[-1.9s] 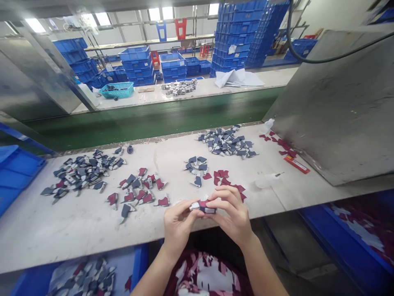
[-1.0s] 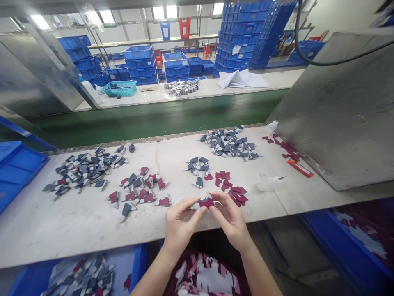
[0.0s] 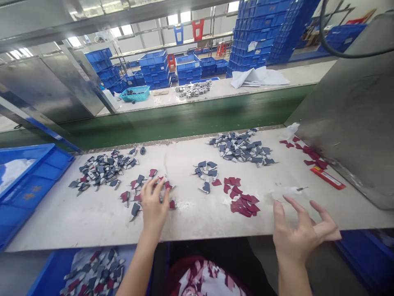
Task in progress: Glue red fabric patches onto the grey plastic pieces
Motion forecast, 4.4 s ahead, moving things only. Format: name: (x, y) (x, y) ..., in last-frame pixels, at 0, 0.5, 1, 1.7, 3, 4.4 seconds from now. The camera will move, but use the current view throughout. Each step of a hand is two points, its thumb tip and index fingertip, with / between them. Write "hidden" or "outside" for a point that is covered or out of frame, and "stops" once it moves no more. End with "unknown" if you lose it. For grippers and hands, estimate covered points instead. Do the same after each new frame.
translucent glue bottle: (284, 193) (284, 193) (273, 219) (237, 209) (239, 214) (235, 209)
grey plastic piece: (206, 187) (205, 190) (206, 200) (209, 202) stops
left hand: (174, 187)/(175, 179) (208, 193)/(211, 194) (216, 202)/(219, 193) (213, 205)/(214, 203) stops
right hand: (283, 201)/(293, 194) (271, 199)/(301, 184) (267, 209)/(271, 200) (237, 203)/(239, 205) (240, 206)/(242, 209) (236, 203)/(238, 210)

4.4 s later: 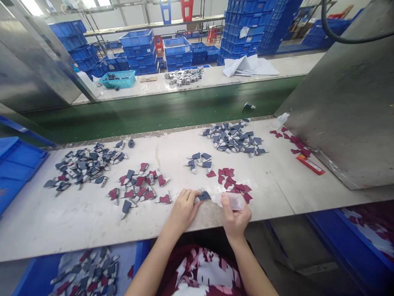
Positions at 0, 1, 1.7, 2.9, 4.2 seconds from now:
translucent glue bottle: (230, 201) (232, 199) (264, 177) stops
grey plastic piece: (204, 197) (203, 196) (196, 191) (193, 192) (202, 206)
red fabric patch: (211, 174) (211, 174) (211, 174) (195, 193) (204, 212)
left hand: (209, 198)/(210, 196) (208, 198)/(209, 196) (199, 193)/(200, 188) (199, 197)/(198, 187) (213, 210)/(207, 200)
right hand: (231, 194)/(233, 201) (236, 192)/(234, 197) (263, 176)/(282, 170) (204, 193)/(208, 194) (217, 207)/(210, 198)

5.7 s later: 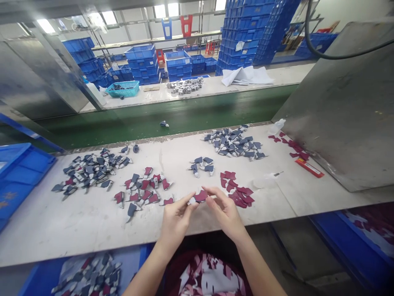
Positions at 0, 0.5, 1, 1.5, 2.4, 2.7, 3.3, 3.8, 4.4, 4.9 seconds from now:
translucent glue bottle: (263, 180) (263, 180) (263, 180) (263, 180) (263, 180) (263, 180) (263, 180) (268, 194) (228, 198) (227, 197)
grey plastic piece: (199, 197) (200, 201) (213, 197) (224, 189) (210, 199) (200, 200) hidden hidden hidden hidden
red fabric patch: (201, 196) (199, 198) (213, 194) (225, 186) (211, 195) (200, 199) hidden hidden hidden hidden
grey plastic piece: (195, 169) (195, 169) (195, 169) (195, 169) (195, 169) (195, 169) (195, 169) (194, 173) (201, 190) (202, 190)
left hand: (205, 202)/(205, 191) (209, 199)/(210, 200) (170, 131)/(170, 128) unknown
right hand: (212, 197)/(209, 187) (211, 196)/(205, 196) (224, 196)/(219, 194) (234, 192)/(232, 191) (224, 198)/(230, 198) (217, 202)/(217, 204) (256, 184)/(263, 178) (256, 188)/(276, 177) (227, 192)/(229, 189) (226, 191)/(227, 188)

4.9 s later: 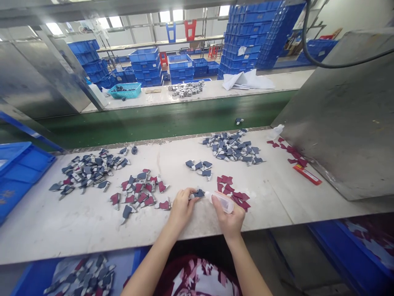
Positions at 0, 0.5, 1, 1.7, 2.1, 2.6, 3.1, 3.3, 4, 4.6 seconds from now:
translucent glue bottle: (222, 202) (223, 201) (228, 205) (219, 203) (220, 203) (228, 203) (273, 185) (272, 187) stops
grey plastic piece: (239, 121) (239, 121) (239, 121) (239, 121) (239, 121) (239, 121) (239, 121) (239, 121) (218, 121) hidden
left hand: (204, 196)/(205, 193) (204, 196)/(204, 193) (204, 196)/(205, 192) (204, 198)/(205, 193) (204, 198)/(206, 193) (204, 198)/(206, 193) (201, 158)/(199, 150) (197, 133)/(195, 129) (202, 134)/(205, 135) (206, 196)/(203, 186)
right hand: (222, 196)/(223, 192) (223, 195)/(224, 192) (228, 198)/(227, 197) (218, 197)/(219, 194) (221, 196)/(220, 198) (228, 196)/(229, 199) (272, 186)/(292, 190) (270, 184)/(293, 186) (237, 179)/(240, 178) (232, 178)/(232, 180)

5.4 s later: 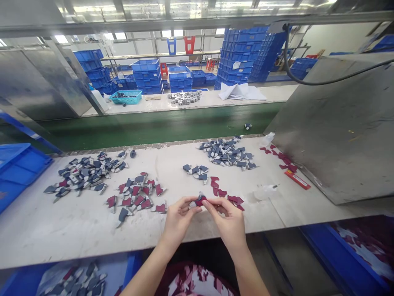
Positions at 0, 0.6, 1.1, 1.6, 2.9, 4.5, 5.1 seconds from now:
translucent glue bottle: (265, 192) (265, 192) (265, 192) (265, 192) (265, 192) (265, 192) (273, 208)
grey plastic piece: (199, 201) (203, 211) (207, 214) (207, 212) (203, 212) hidden (137, 223)
red fabric patch: (201, 201) (208, 214) (211, 218) (211, 214) (206, 212) hidden (136, 222)
grey plastic piece: (247, 127) (247, 127) (247, 127) (247, 127) (247, 127) (247, 127) (212, 120)
left hand: (210, 206)/(206, 199) (214, 214)/(210, 198) (222, 219)/(214, 200) (218, 216)/(213, 202) (211, 214)/(213, 206) (186, 132)/(182, 129) (192, 139)/(195, 143)
right hand: (213, 201)/(213, 202) (218, 211)/(213, 204) (222, 213)/(217, 206) (219, 213)/(214, 204) (212, 214)/(212, 207) (252, 195)/(259, 188) unknown

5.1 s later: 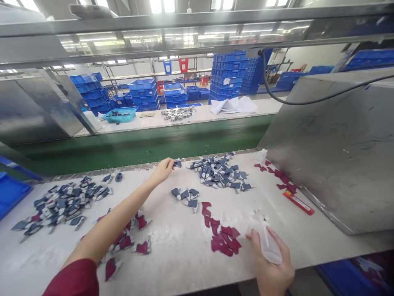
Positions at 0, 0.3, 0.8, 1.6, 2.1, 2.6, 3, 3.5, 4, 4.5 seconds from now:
translucent glue bottle: (273, 244) (279, 256) (218, 248) (215, 248) (221, 253) (212, 250) (211, 250) (220, 250) (261, 221) (253, 218)
grey plastic piece: (177, 164) (182, 253) (176, 248) (177, 245) (175, 248) stops
left hand: (181, 160)/(185, 163) (190, 229)/(196, 235) (196, 240)/(196, 237) (198, 244)/(195, 238) (198, 242)/(195, 238) (200, 244)/(195, 238) (199, 242)/(195, 239) (199, 242)/(195, 238) (198, 241)/(196, 237) (194, 240)/(196, 232)

